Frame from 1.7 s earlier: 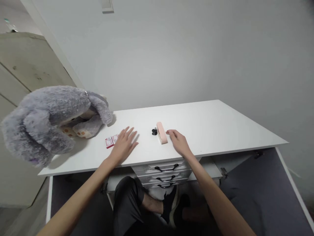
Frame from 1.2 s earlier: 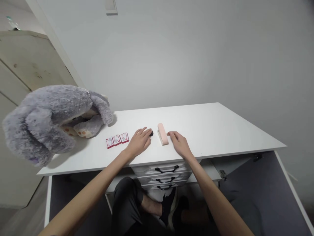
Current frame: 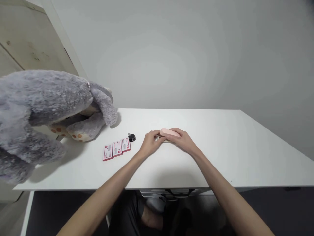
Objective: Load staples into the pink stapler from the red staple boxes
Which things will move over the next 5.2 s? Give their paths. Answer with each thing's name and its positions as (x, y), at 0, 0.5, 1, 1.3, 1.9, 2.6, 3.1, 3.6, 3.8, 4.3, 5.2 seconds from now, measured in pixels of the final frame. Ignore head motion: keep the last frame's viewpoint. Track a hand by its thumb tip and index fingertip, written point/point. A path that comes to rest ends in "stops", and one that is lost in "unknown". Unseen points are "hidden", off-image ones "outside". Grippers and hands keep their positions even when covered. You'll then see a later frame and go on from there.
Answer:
red and white staple box: (126, 145) (126, 145) (126, 145) (126, 145) (126, 145) (126, 145) (126, 145) (126, 145) (126, 145) (127, 145) (169, 151)
silver staple strip: hidden hidden hidden hidden (153, 133) (156, 136) (160, 137) hidden hidden hidden hidden
left hand: (167, 136)/(165, 137) (172, 141)/(169, 141) (169, 141)/(172, 141) (170, 142)/(171, 142) (155, 129)/(153, 129) (157, 130)/(158, 131) (159, 128)/(166, 130) (163, 127)/(169, 132) (163, 140)/(164, 138) (130, 153)/(126, 137) (169, 150)/(167, 141)
right hand: (167, 136)/(167, 133) (170, 131)/(167, 131) (173, 131)/(167, 134) (171, 133)/(167, 136) (172, 131)/(170, 129) (171, 131)/(172, 125) (167, 136)/(165, 129) (169, 134)/(167, 133) (175, 133)/(175, 133) (169, 156)/(171, 157) (173, 160)/(171, 159)

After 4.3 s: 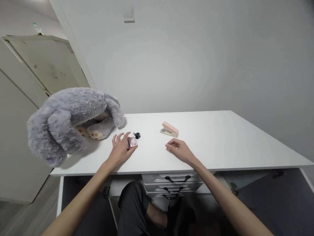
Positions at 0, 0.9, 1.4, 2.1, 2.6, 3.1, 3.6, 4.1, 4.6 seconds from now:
red and white staple box: (133, 142) (167, 144) (161, 135) (166, 139) (165, 137) (164, 137) (164, 138) (165, 142) (138, 144)
left hand: (136, 146)/(132, 134) (165, 140)/(164, 135) (159, 132)/(157, 130) (165, 139)/(163, 134) (163, 137)/(161, 132) (163, 137)/(162, 132) (164, 138)/(163, 134) (173, 151)/(167, 133) (139, 150)/(138, 136)
right hand: (166, 145)/(168, 147) (168, 147)/(168, 148) (170, 142)/(169, 143) (170, 142)/(171, 143) (169, 142)/(172, 142) (174, 136)/(171, 136) (172, 139)/(169, 136) (167, 143)/(165, 140) (170, 142)/(165, 144)

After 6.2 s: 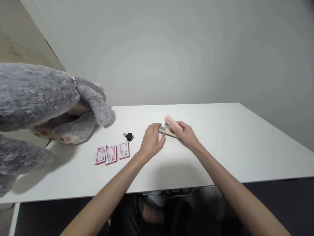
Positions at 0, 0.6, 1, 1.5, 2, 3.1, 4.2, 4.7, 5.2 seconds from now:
pink stapler: (171, 127) (174, 127) (175, 132) (177, 138) (178, 140) (177, 145) (148, 129) (122, 128) (122, 128)
red and white staple box: (124, 150) (124, 150) (124, 150) (124, 150) (141, 156) (142, 161) (130, 151) (127, 152) (127, 152)
left hand: (163, 134)/(163, 126) (164, 136)/(165, 125) (152, 158)/(156, 146) (126, 169)/(129, 155) (144, 170)/(144, 151) (143, 170)/(139, 151) (134, 163)/(137, 150) (136, 169)/(142, 161) (140, 172)/(143, 170)
right hand: (171, 127)/(170, 125) (172, 128)/(172, 124) (173, 134)/(173, 129) (176, 142)/(175, 135) (187, 142)/(182, 137) (181, 147)/(180, 142) (150, 132)/(149, 129) (150, 142)/(148, 138) (161, 147)/(158, 148)

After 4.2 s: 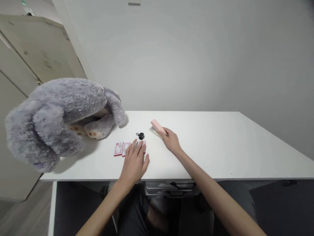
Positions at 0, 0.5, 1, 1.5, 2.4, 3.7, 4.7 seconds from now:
pink stapler: (158, 128) (136, 127) (136, 127) (136, 127) (136, 127) (155, 128) (187, 139)
left hand: (147, 155)/(149, 145) (149, 159)/(153, 153) (151, 161)/(154, 161) (151, 161)/(154, 161) (151, 163)/(154, 162) (150, 164)/(153, 163) (184, 144)/(180, 143)
right hand: (159, 131)/(158, 129) (159, 139)/(158, 136) (169, 143)/(166, 144) (169, 143)/(166, 145) (168, 144)/(166, 145) (154, 129)/(154, 126) (190, 139)/(185, 135)

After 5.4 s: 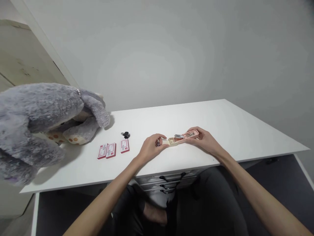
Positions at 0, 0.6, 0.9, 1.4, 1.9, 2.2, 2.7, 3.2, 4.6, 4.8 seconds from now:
red and white staple box: (111, 150) (111, 151) (114, 152) (116, 149) (138, 147) (151, 142) (148, 138) (147, 139) (144, 141) (143, 141)
left hand: (169, 145)/(167, 139) (120, 159)/(113, 142) (118, 161)/(111, 142) (121, 154)/(114, 139) (141, 155)/(133, 138) (153, 148)/(149, 135) (145, 137)/(141, 135) (143, 135)/(142, 135) (139, 134)/(139, 133) (139, 134)/(139, 133)
right hand: (187, 140)/(188, 133) (185, 139)/(187, 130) (190, 141)/(189, 137) (157, 155)/(153, 152) (151, 153)/(150, 148) (153, 143)/(150, 144) (157, 140)/(156, 137) (156, 142)/(158, 144) (151, 153)/(149, 150) (152, 150)/(153, 150)

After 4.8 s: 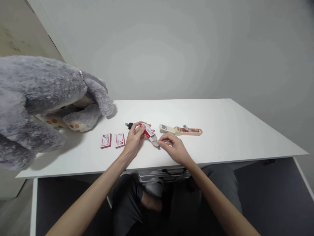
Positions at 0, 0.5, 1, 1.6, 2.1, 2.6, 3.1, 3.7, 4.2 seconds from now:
pink stapler: (181, 130) (181, 130) (181, 130) (181, 130) (181, 130) (181, 130) (176, 128) (173, 126) (172, 126)
red and white staple box: (149, 132) (153, 129) (156, 132) (133, 137) (128, 138) stops
left hand: (146, 125)/(145, 124) (149, 128)/(148, 121) (157, 135)/(156, 125) (138, 146)/(133, 133) (137, 144)/(137, 134) (167, 122)/(163, 121) (161, 119)/(161, 122) stops
right hand: (158, 142)/(159, 142) (163, 135)/(162, 134) (162, 138)/(162, 135) (158, 144)/(159, 140) (162, 147)/(161, 146) (210, 120)/(203, 128) (192, 111)/(187, 112) (186, 118)/(183, 118) (183, 122)/(180, 123)

